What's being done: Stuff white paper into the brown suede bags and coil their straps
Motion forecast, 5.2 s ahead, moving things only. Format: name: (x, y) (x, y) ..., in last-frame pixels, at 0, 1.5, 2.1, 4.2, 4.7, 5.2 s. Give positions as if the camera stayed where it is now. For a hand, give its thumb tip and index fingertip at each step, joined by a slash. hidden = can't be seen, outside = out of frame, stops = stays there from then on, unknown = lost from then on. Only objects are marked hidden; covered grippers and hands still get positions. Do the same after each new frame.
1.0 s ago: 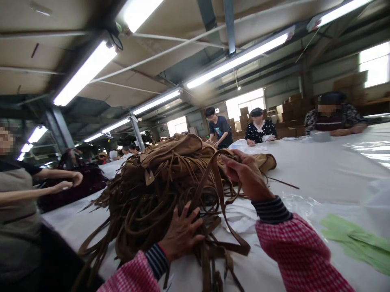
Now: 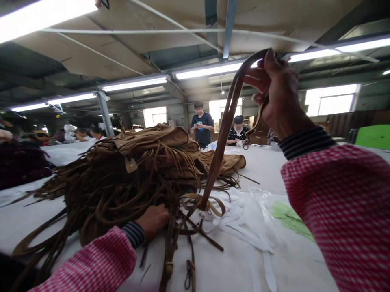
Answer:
brown suede strap with metal clasps: (230, 114) hidden (322, 153) (247, 218) (246, 234) (226, 221)
brown suede strap with metal clasps: (178, 231) (178, 231) (215, 195) (201, 218) stops
left hand: (166, 221)/(167, 226) (205, 209)/(210, 194) (245, 220)/(253, 214) (212, 206)/(210, 214) unknown

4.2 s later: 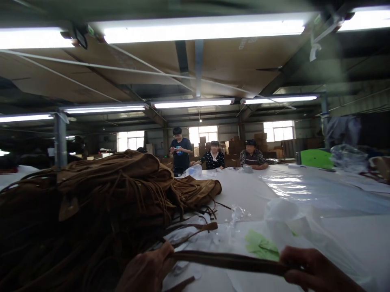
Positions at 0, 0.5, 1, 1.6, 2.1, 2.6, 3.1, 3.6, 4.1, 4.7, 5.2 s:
brown suede strap with metal clasps: (229, 261) (231, 282) (209, 268) outside outside outside outside outside outside outside outside
right hand: (285, 273)/(286, 275) (291, 274)/(302, 288) (262, 276)/(272, 287) outside outside outside outside outside (308, 277)/outside outside outside

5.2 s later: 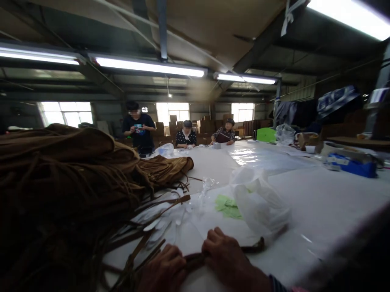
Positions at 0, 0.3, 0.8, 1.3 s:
brown suede strap with metal clasps: (195, 260) (192, 264) outside (215, 265)
left hand: (181, 268)/(185, 273) (177, 284)/(179, 265) outside/(205, 289) (206, 275)/(202, 280)
right hand: (208, 256)/(206, 255) (210, 253)/(208, 255) (198, 255)/(201, 261) (217, 276)/(212, 254)

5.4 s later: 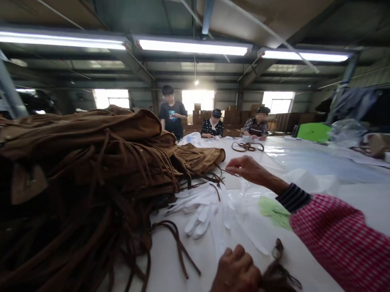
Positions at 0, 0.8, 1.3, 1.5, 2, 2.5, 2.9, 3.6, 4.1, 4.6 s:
brown suede strap with metal clasps: (275, 274) (259, 279) (209, 258) (258, 273) (255, 228) (252, 264) (242, 262) (241, 269) (235, 272) (239, 276)
brown suede strap with metal clasps: (247, 147) (258, 151) stops
white paper strip: (251, 235) (251, 235) (250, 242) (270, 269) outside outside outside (240, 264) (237, 260) (244, 268)
left hand: outside/(257, 286) (247, 287)/(249, 286) (214, 271)/(211, 260) (266, 288)/(258, 269) (268, 248)/(260, 235) (257, 281)/(241, 258) (241, 273)/(237, 280) (245, 274)/(243, 275) (240, 277)/(238, 251) (241, 284)/(239, 252)
right hand: (226, 170)/(228, 174) (247, 230)/(249, 237) (247, 230)/(246, 230) (251, 244)/(251, 244) outside (248, 280)/(248, 287) outside/(251, 283) (243, 273)/(242, 279) (241, 263)/(234, 248) (241, 265)/(239, 262)

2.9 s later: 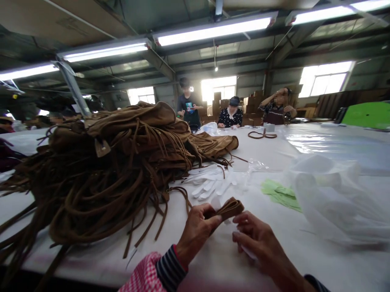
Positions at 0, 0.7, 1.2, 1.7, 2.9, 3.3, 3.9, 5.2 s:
brown suede strap with metal clasps: (225, 212) (224, 215) (220, 217) (223, 220) (223, 220) (229, 216) (222, 223) (224, 224)
white paper strip: (235, 231) (223, 211) (222, 210) (227, 215) (227, 215) (230, 219) stops
left hand: (223, 217)/(221, 222) (226, 219)/(226, 221) (224, 222)/(226, 207) (225, 226)/(227, 208) (224, 225)/(227, 214) (225, 228)/(230, 225) (220, 227)/(221, 222) (222, 223)/(225, 221)
right hand: (232, 233)/(231, 226) (223, 215)/(222, 220) (223, 210)/(222, 203) (223, 211)/(224, 212) (222, 211)/(224, 212) (230, 212)/(225, 218) (228, 209)/(232, 222) (228, 214)/(231, 221)

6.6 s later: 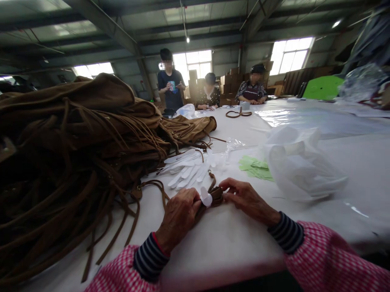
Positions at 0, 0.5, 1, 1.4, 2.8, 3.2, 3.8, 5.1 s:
brown suede strap with metal clasps: (211, 198) (210, 197) (209, 198) (209, 199) (198, 205) (202, 205) (207, 206) (193, 215)
white paper strip: (206, 198) (203, 196) (203, 196) (203, 197) (200, 202) (202, 201) (206, 200) (209, 209)
left hand: (199, 201)/(198, 205) (195, 200)/(196, 204) (196, 202)/(195, 205) (197, 201)/(196, 205) (194, 208)/(196, 206) unknown
right hand: (222, 194)/(219, 191) (219, 202)/(220, 191) (218, 209)/(217, 197) (220, 211)/(218, 206) (199, 202)/(204, 207) unknown

